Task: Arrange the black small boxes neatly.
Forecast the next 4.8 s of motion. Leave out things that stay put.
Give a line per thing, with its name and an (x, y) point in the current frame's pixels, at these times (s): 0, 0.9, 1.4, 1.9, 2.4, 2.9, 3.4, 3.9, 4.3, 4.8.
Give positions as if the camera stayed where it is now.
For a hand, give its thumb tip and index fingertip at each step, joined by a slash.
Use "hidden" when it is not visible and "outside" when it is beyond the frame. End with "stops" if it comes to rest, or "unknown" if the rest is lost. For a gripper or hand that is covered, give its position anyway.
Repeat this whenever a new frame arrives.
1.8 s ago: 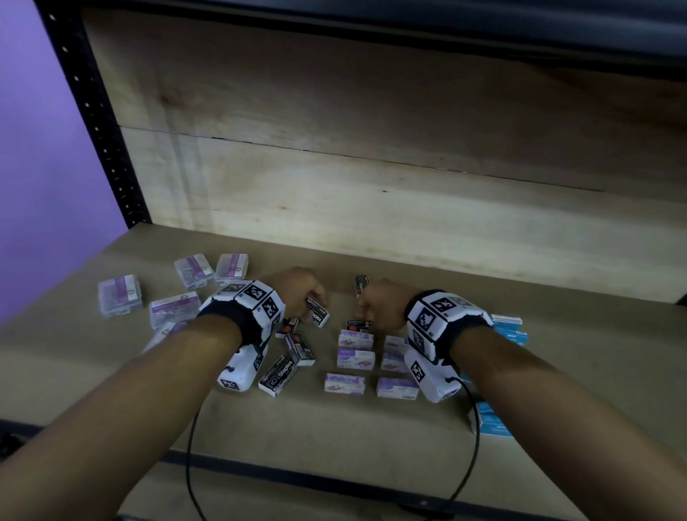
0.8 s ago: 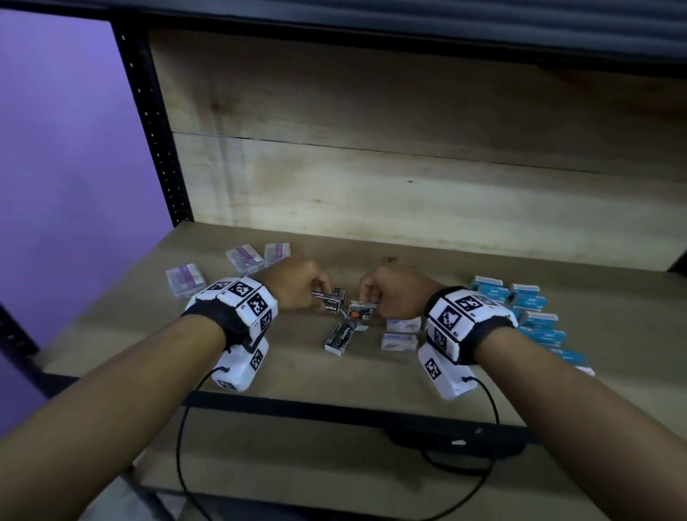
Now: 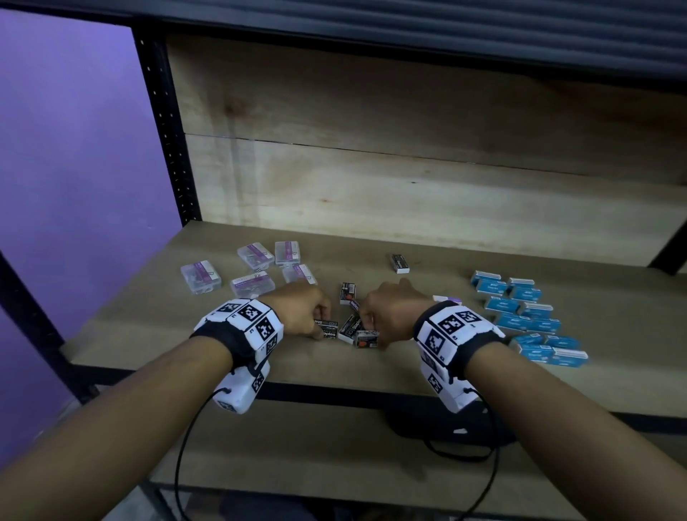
small black staple box: (350, 327) (352, 325) (353, 315) (348, 312) (347, 298) (331, 309) stops
small black staple box: (353, 308) (361, 306) (366, 305) (367, 306) (367, 306) (366, 316) (366, 321) stops
left hand: (324, 336)/(327, 321) (353, 348)/(355, 316) (345, 329)/(356, 309) (333, 307)/(350, 304) (331, 297)/(352, 296) (324, 311)/(335, 303) (323, 316)/(335, 309) (320, 301)/(336, 299) (329, 348)/(333, 328) (323, 328)/(339, 321)
right hand: (380, 343)/(370, 329) (368, 320)/(370, 310) (378, 305)/(361, 290) (379, 301)/(359, 290) (379, 300)/(359, 293) (380, 311)/(359, 306) (379, 318)/(359, 311) (371, 315)/(358, 306) (369, 318)/(358, 310) (372, 319)/(364, 312)

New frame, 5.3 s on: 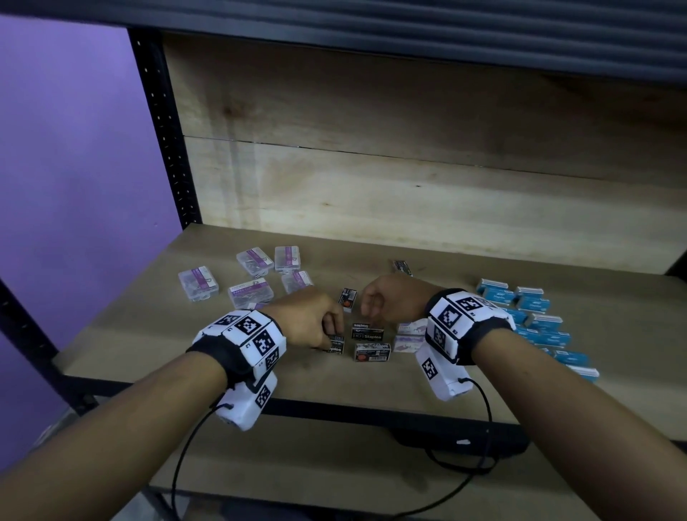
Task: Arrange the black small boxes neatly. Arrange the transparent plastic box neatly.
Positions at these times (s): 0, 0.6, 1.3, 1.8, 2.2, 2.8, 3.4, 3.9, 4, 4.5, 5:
small black staple box: (401, 267) (400, 267) (398, 267) (396, 271) (391, 287) (374, 296) (365, 318) (365, 318) (365, 317) (365, 317) hidden
small black staple box: (348, 299) (348, 299) (347, 301) (347, 299) (347, 296) (338, 299) (337, 313) stops
left hand: (330, 344)/(342, 333) (353, 281)/(358, 277) (350, 300)/(348, 293) (350, 307)/(354, 289) (349, 302)/(355, 289) (332, 301)/(342, 290) (323, 306)/(341, 306) (323, 308)/(337, 302) (320, 303)/(332, 299) (262, 290)/(268, 288) (230, 297)/(236, 284)
right hand: (376, 320)/(364, 315) (394, 271)/(399, 268) (395, 268)/(407, 272) (398, 268)/(397, 275) (395, 285)/(399, 281) (377, 300)/(371, 285) (375, 313)/(363, 308) (369, 312)/(358, 305) (367, 303)/(356, 299) (316, 293)/(307, 297) (254, 326)/(262, 309)

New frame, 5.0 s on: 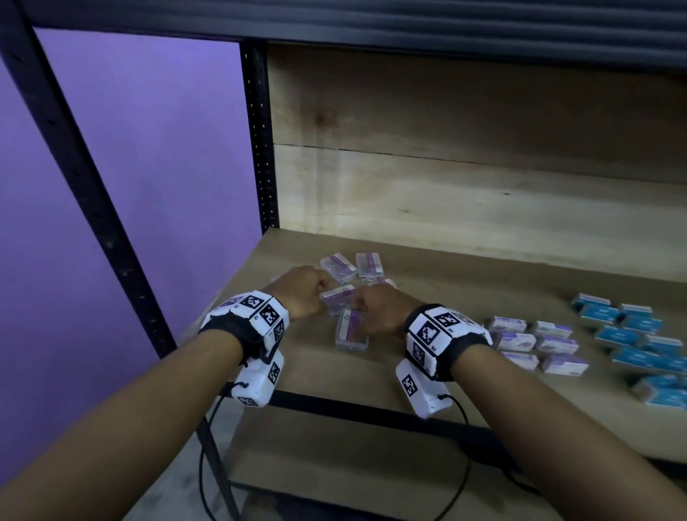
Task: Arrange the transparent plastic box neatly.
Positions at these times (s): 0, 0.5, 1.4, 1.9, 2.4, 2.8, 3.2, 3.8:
clear plastic box with purple label: (338, 298) (345, 296) (314, 324) (309, 328) stops
clear plastic box with purple label: (381, 284) (381, 284) (381, 284) (381, 284) (385, 291) (387, 298) (385, 295) (375, 306)
clear plastic box with purple label: (352, 329) (360, 337) (362, 336) stops
left hand: (329, 304)/(331, 290) (342, 309)/(343, 286) (297, 327)/(323, 312) (299, 334)/(320, 313) (305, 306)/(324, 297) (292, 277)/(302, 260) (289, 287)/(302, 268) (295, 302)/(302, 281)
right hand: (356, 334)/(359, 317) (355, 343)/(356, 315) (354, 342)/(349, 323) (356, 342)/(353, 321) (354, 319)/(353, 306) (373, 285)/(379, 274) (370, 304)/(384, 290) (374, 314)/(373, 287)

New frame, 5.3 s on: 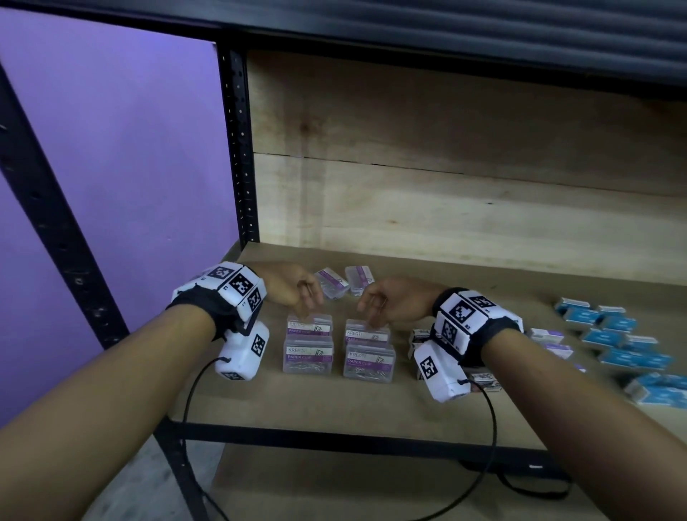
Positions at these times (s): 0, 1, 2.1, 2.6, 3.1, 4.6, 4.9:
clear plastic box with purple label: (332, 283) (333, 283) (318, 299) (323, 304) (320, 305) stops
clear plastic box with purple label: (360, 279) (358, 279) (352, 302) (358, 309) stops
left hand: (310, 319)/(322, 305) (326, 287)/(332, 272) (314, 302)/(324, 289) (315, 311)/(321, 303) (320, 309)/(325, 293) (303, 366)/(311, 315) (303, 368)/(308, 324)
right hand: (368, 326)/(359, 314) (357, 298)/(355, 280) (363, 319)/(355, 290) (371, 322)/(359, 302) (363, 311)/(356, 289) (368, 367)/(357, 324) (364, 372)/(352, 326)

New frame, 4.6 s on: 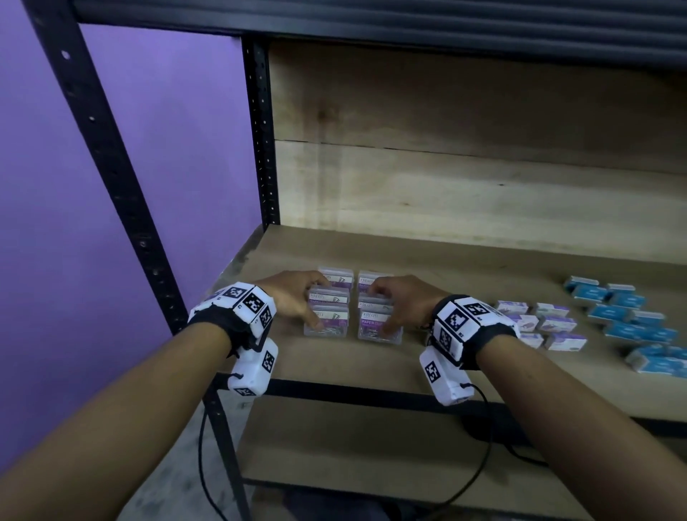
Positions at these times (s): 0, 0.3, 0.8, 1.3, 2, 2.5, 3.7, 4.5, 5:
left hand: (322, 330)/(328, 287) (321, 332)/(326, 295) (322, 334)/(329, 291) (313, 330)/(318, 293) (319, 328)/(320, 291) (325, 278)/(325, 260) (329, 289)/(334, 281) (332, 296)/(331, 276) (318, 330)/(333, 284)
right hand: (380, 333)/(370, 296) (376, 337)/(366, 297) (379, 334)/(373, 295) (382, 337)/(381, 300) (381, 336)/(380, 300) (381, 284)/(389, 270) (372, 291)/(369, 283) (362, 305)/(366, 285) (384, 334)/(370, 286)

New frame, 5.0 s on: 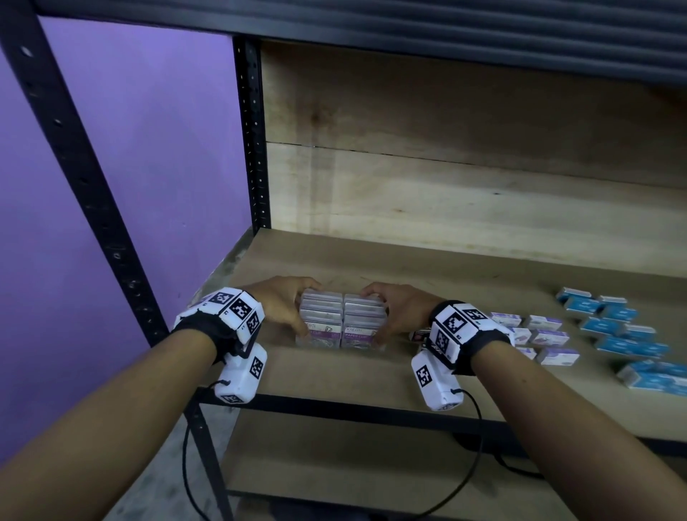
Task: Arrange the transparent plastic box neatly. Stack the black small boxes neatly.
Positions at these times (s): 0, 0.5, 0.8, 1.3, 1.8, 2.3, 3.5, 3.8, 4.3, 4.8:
left hand: (306, 341)/(323, 293) (310, 341)/(326, 290) (311, 342)/(312, 292) (310, 341)/(312, 313) (309, 340)/(310, 310) (311, 342)/(310, 290) (319, 348)/(327, 301) (318, 348)/(326, 300) (318, 347)/(326, 302) (330, 340)/(338, 286)
right hand: (375, 347)/(361, 296) (375, 349)/(361, 296) (378, 347)/(376, 300) (375, 346)/(384, 318) (374, 346)/(385, 313) (374, 346)/(379, 304) (367, 347)/(362, 303) (369, 347)/(363, 301) (368, 345)/(363, 302) (366, 341)/(360, 288)

